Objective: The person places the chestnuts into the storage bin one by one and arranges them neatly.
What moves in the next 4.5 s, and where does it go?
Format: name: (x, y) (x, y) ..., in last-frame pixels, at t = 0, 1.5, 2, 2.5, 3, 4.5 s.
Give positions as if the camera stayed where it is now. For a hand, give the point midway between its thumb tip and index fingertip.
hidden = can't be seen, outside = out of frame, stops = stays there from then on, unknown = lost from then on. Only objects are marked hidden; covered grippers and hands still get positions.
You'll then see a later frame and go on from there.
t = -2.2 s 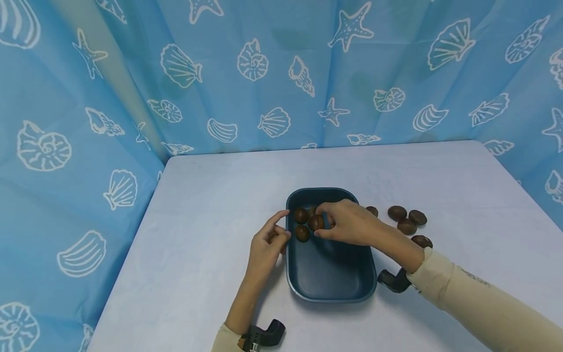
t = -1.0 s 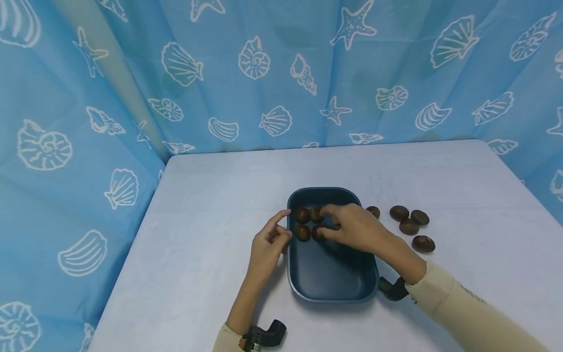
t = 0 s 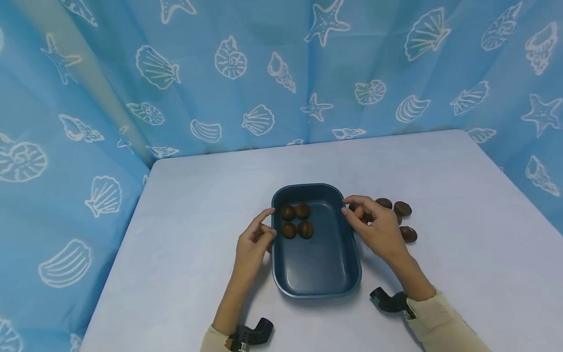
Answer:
right hand: (346, 205) (382, 220) (392, 223) (400, 225) (412, 227) (406, 232)

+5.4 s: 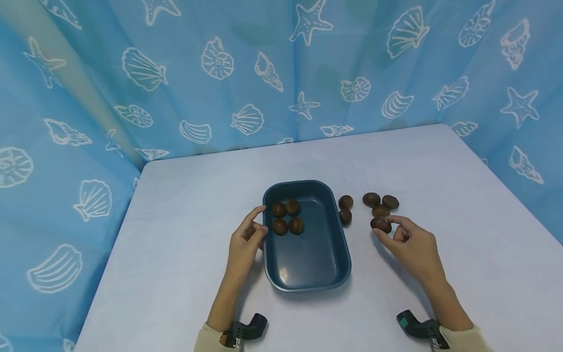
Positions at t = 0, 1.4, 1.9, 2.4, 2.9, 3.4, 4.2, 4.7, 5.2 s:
brown chestnut: (381, 225) (316, 213) (298, 217) (283, 233) (283, 237) (282, 243) stops
right hand: (380, 226) (316, 212) (297, 217) (282, 233) (280, 236) (280, 241) (298, 219) (328, 210) (353, 204)

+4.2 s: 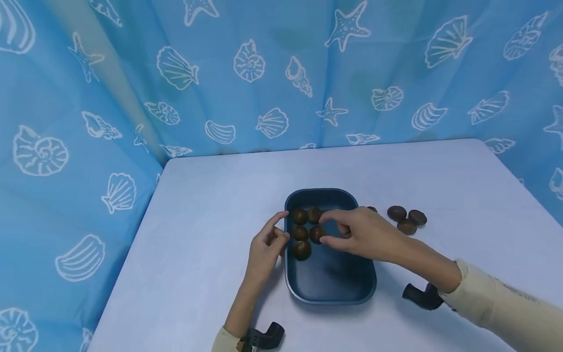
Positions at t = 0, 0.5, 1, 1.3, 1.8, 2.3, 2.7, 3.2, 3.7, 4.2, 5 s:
brown chestnut: (369, 227) (369, 227) (369, 227) (369, 227) (369, 227) (370, 226) (370, 226) (374, 223) (375, 217) (366, 214) (334, 230)
right hand: (324, 230) (355, 223) (380, 218) (379, 220) (375, 227) (373, 228) (373, 227) (376, 223) (376, 219) (366, 218) (334, 231)

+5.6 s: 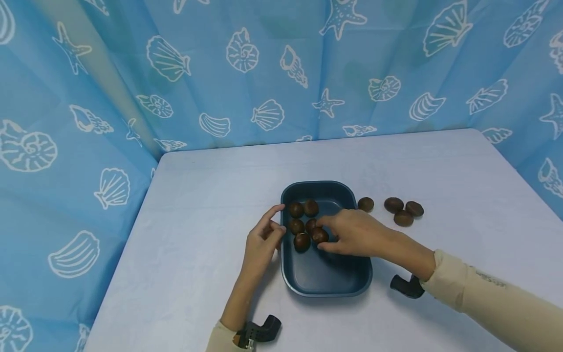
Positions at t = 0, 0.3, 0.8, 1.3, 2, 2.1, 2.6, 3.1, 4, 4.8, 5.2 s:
right hand: (320, 235) (315, 237) (314, 241) (325, 232) (354, 224) (359, 222) (378, 218) (393, 215) (406, 215) stops

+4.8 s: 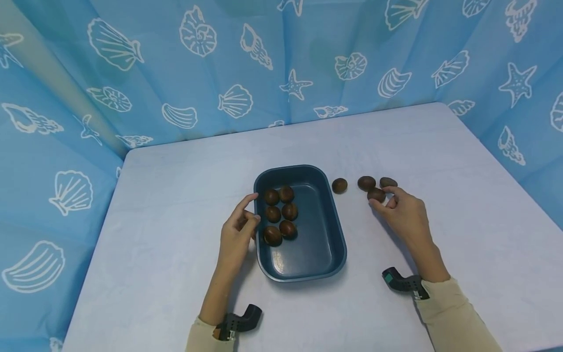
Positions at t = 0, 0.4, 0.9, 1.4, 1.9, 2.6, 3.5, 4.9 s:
brown chestnut: (376, 196) (377, 197) (375, 199) (367, 201) (359, 202) (329, 215) (292, 237) (275, 244)
right hand: (379, 196) (379, 196) (377, 199) (367, 204) (358, 207) (330, 217) (294, 237) (276, 243)

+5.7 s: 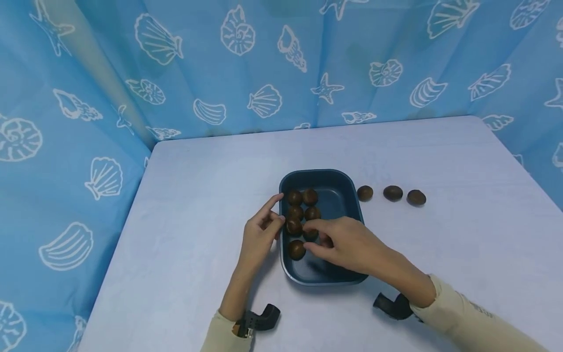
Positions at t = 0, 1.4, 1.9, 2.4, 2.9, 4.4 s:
right hand: (308, 237) (386, 204) (402, 200) (414, 196) stops

